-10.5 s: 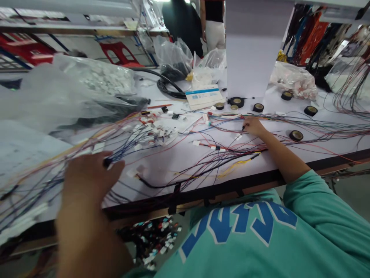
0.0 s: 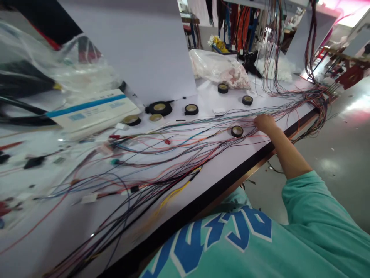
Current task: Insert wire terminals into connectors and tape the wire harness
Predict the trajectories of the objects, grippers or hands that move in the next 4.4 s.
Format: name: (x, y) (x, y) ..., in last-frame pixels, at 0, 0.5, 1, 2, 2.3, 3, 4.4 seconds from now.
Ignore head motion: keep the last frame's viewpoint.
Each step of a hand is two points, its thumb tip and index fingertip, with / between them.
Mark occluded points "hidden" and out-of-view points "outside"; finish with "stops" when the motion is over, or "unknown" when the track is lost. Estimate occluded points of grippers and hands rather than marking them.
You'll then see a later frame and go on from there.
thin red wire: (231, 139) (227, 137) (213, 136) (226, 113) (256, 114) (226, 138) (214, 124)
right hand: (256, 123)/(255, 124) (251, 123)/(250, 122) (247, 126)/(244, 127) (264, 108)/(268, 110) (300, 100)/(303, 115) (245, 149)/(245, 148) (269, 132)/(268, 134)

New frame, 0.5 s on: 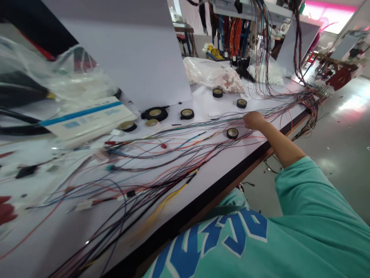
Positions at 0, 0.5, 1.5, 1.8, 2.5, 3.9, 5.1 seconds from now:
thin red wire: (223, 139) (208, 139) (220, 116) (249, 116) (220, 140) (208, 126) (202, 122)
right hand: (246, 124)/(244, 123) (241, 128)/(238, 129) (256, 109)/(259, 112) (288, 101)/(292, 115) (239, 150)/(240, 148) (262, 132)/(261, 135) (268, 126)/(268, 124)

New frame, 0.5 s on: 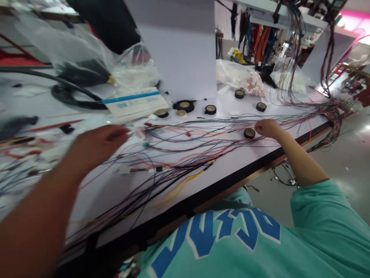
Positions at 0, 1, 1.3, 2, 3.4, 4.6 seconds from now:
thin red wire: (225, 136) (241, 116) (268, 120) (239, 137) (233, 123) (227, 118)
left hand: (135, 133)/(141, 129) (170, 129)/(175, 124) (167, 126)/(175, 123) (216, 137)/(222, 137) (159, 88)/(157, 87) (122, 74)/(119, 62)
right hand: (258, 131)/(255, 131) (276, 115)/(280, 117) (312, 111)/(314, 124) (256, 149)/(256, 149) (280, 137)/(278, 139) (287, 132)/(287, 130)

